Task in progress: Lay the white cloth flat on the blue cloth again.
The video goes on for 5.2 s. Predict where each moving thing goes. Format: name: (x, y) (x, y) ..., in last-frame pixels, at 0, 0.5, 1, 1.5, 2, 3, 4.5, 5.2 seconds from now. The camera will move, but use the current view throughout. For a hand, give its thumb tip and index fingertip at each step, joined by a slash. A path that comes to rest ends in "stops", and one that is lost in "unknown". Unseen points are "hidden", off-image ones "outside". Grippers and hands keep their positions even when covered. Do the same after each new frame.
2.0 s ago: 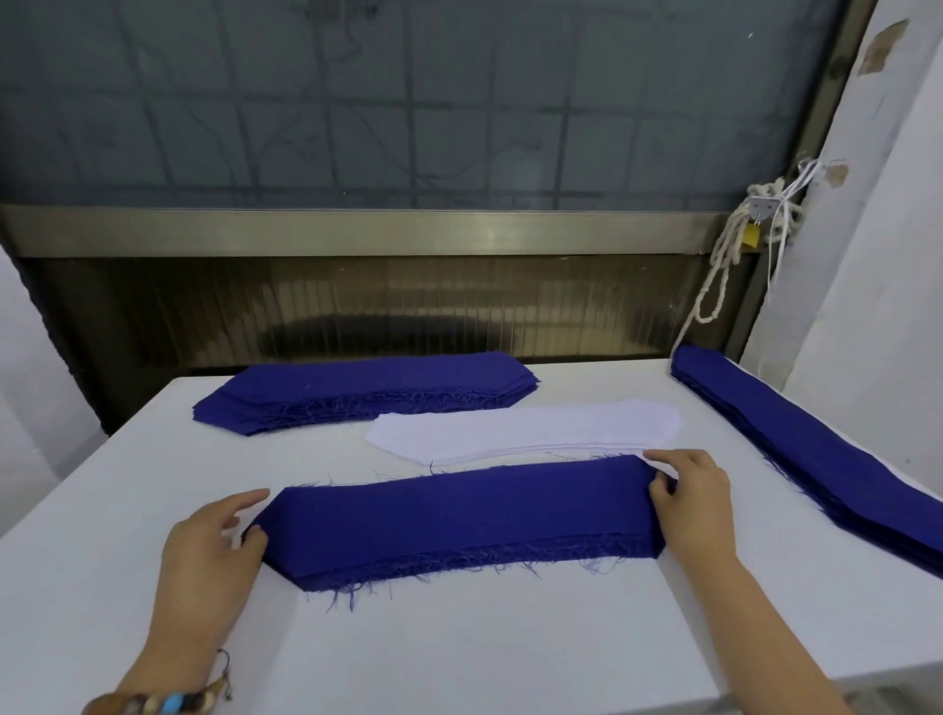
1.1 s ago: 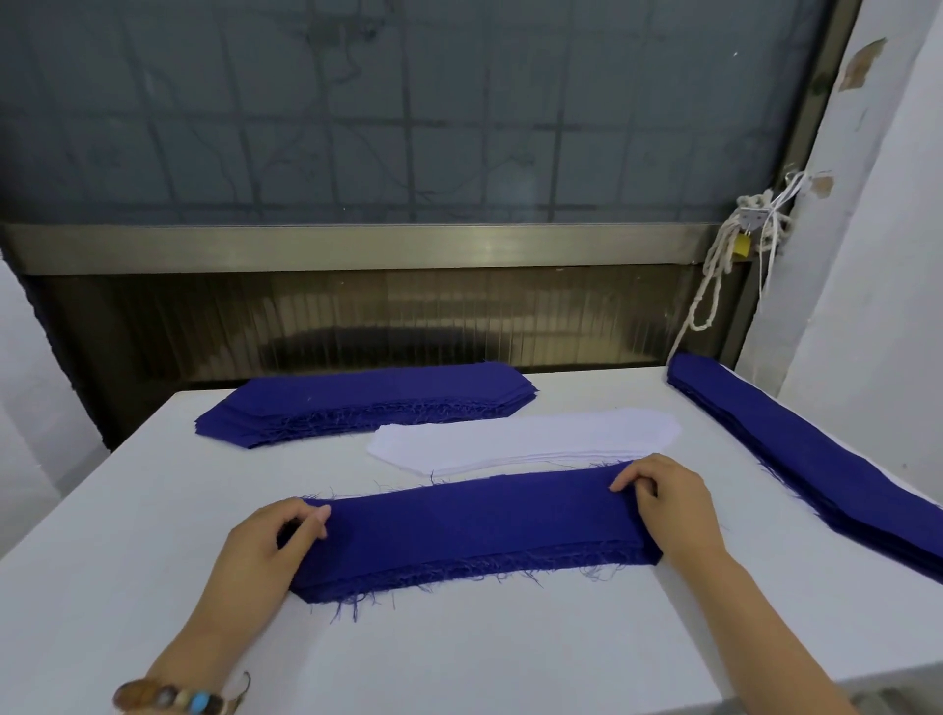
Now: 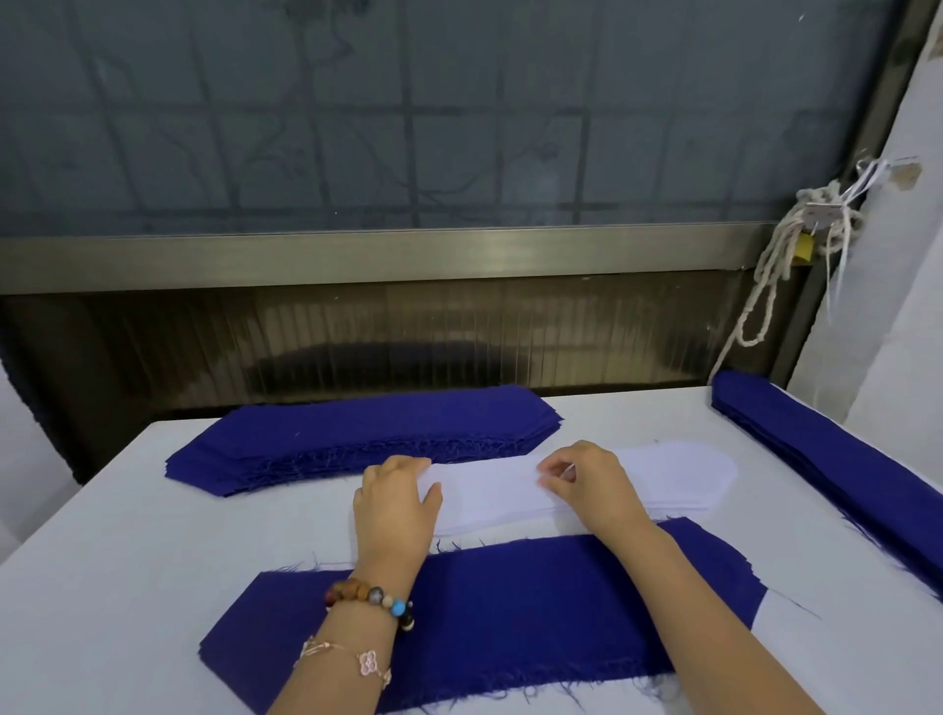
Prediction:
white cloth strip: (530, 488) (533, 486) (532, 486) (532, 476) (542, 482) (546, 472) (543, 458) (498, 483)
left hand: (432, 474)/(423, 449) (422, 473)/(405, 461) (421, 481)/(426, 474) (424, 488)/(444, 469) (418, 485)/(444, 479) (397, 465)/(397, 463) (353, 448)/(353, 446) (279, 470)/(279, 467)
right hand: (543, 476)/(540, 465) (543, 475)/(546, 456) (539, 477)/(544, 461) (542, 477)/(541, 427) (574, 463)/(574, 454) (691, 449)/(702, 449) (719, 424)/(715, 430) (702, 440)/(705, 449)

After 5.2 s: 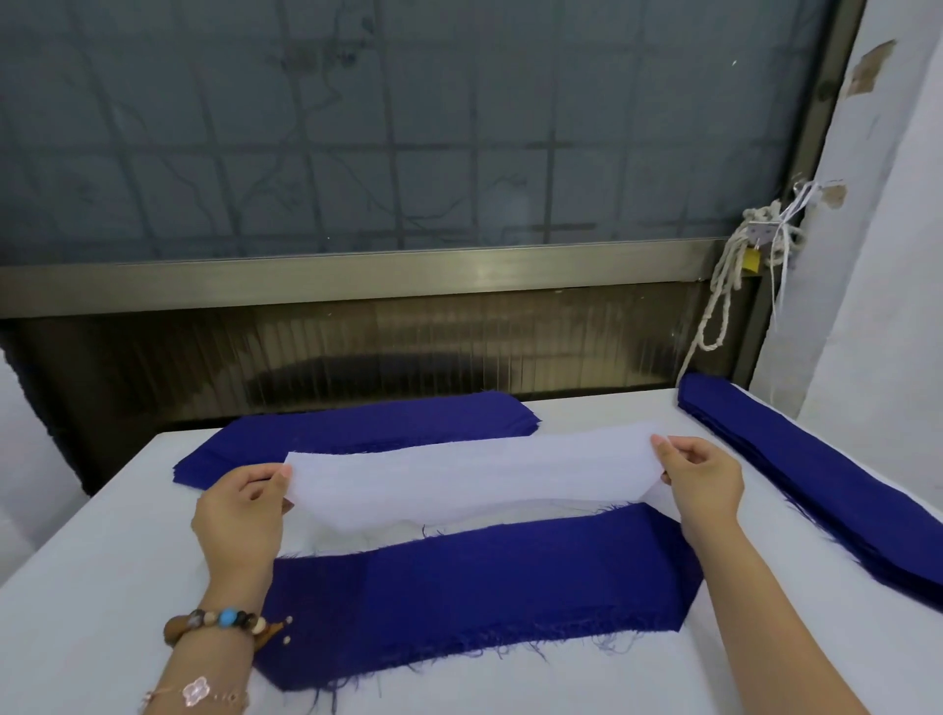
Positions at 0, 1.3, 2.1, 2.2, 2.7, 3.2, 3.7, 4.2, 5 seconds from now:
white cloth strip: (474, 473) (465, 565) (465, 565) (464, 565) (468, 565) (469, 565) (469, 565) (466, 566) (459, 572)
left hand: (280, 469)/(280, 467) (250, 579)/(260, 586) (278, 560)/(255, 544) (274, 570)/(255, 547) (276, 571)/(287, 568) (290, 586)/(285, 557) (337, 609)/(297, 545) (333, 600)/(306, 531) (284, 596)/(296, 546)
right hand: (658, 433)/(661, 441) (658, 507)/(660, 516) (651, 502)/(662, 506) (646, 501)/(659, 501) (647, 509)/(637, 493) (654, 532)/(633, 519) (630, 525)/(633, 518) (600, 538)/(624, 516) (535, 577)/(535, 543)

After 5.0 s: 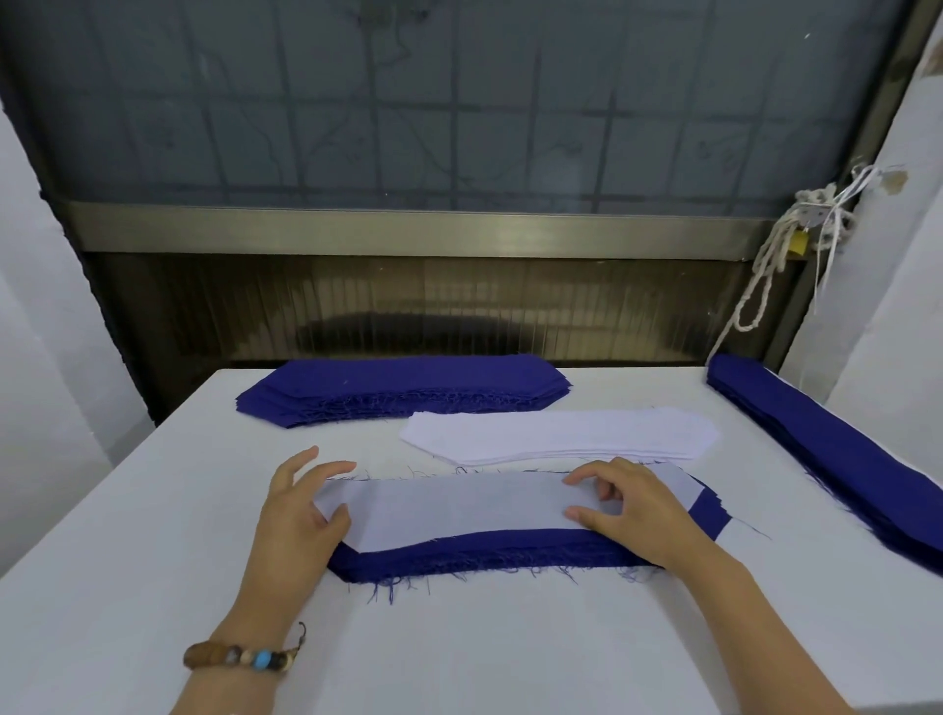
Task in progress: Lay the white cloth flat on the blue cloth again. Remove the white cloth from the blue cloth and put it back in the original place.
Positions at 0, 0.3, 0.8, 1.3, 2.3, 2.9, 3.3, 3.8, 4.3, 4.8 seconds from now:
white cloth strip: (558, 433) (558, 433) (558, 433) (558, 433) (579, 432) (578, 430) (579, 431) (533, 435) (554, 432) (553, 430)
left hand: (344, 508)/(356, 467) (380, 479)/(393, 461) (476, 491)/(480, 471) (461, 437)/(468, 431) (463, 423)/(449, 402) (465, 432)/(474, 408) (476, 428)/(480, 402) (445, 430)/(462, 424) (444, 427)/(461, 414) (438, 423)/(439, 409)
right hand: (566, 513)/(567, 486) (555, 497)/(556, 470) (544, 489)/(539, 466) (543, 454)/(535, 445) (495, 434)/(498, 411) (497, 431)/(499, 397) (497, 429)/(497, 411) (543, 423)/(538, 411) (611, 418)/(607, 415) (674, 417)/(673, 417)

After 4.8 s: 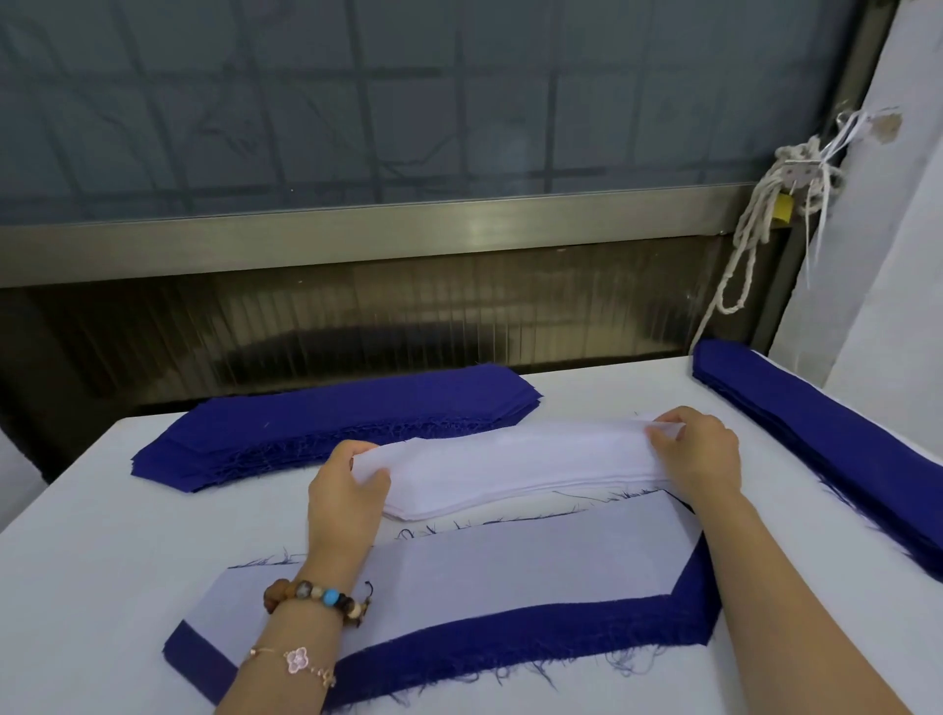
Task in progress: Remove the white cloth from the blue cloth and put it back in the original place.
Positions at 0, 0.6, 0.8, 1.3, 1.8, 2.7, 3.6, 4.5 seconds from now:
white cloth strip: (523, 453) (528, 455) (526, 454) (525, 454) (511, 441) (459, 488) (454, 571) (455, 572)
left hand: (379, 468)/(379, 449) (372, 481)/(388, 456) (366, 469)/(373, 449) (353, 463)/(358, 436) (331, 454)/(331, 430) (238, 518)/(243, 493) (222, 604)/(241, 568) (219, 599)/(240, 576)
right hand: (660, 426)/(659, 425) (698, 428)/(707, 421) (696, 420)/(705, 421) (695, 404)/(700, 407) (689, 400)/(692, 404) (670, 432)/(678, 441) (673, 510)/(687, 530) (672, 511)/(677, 513)

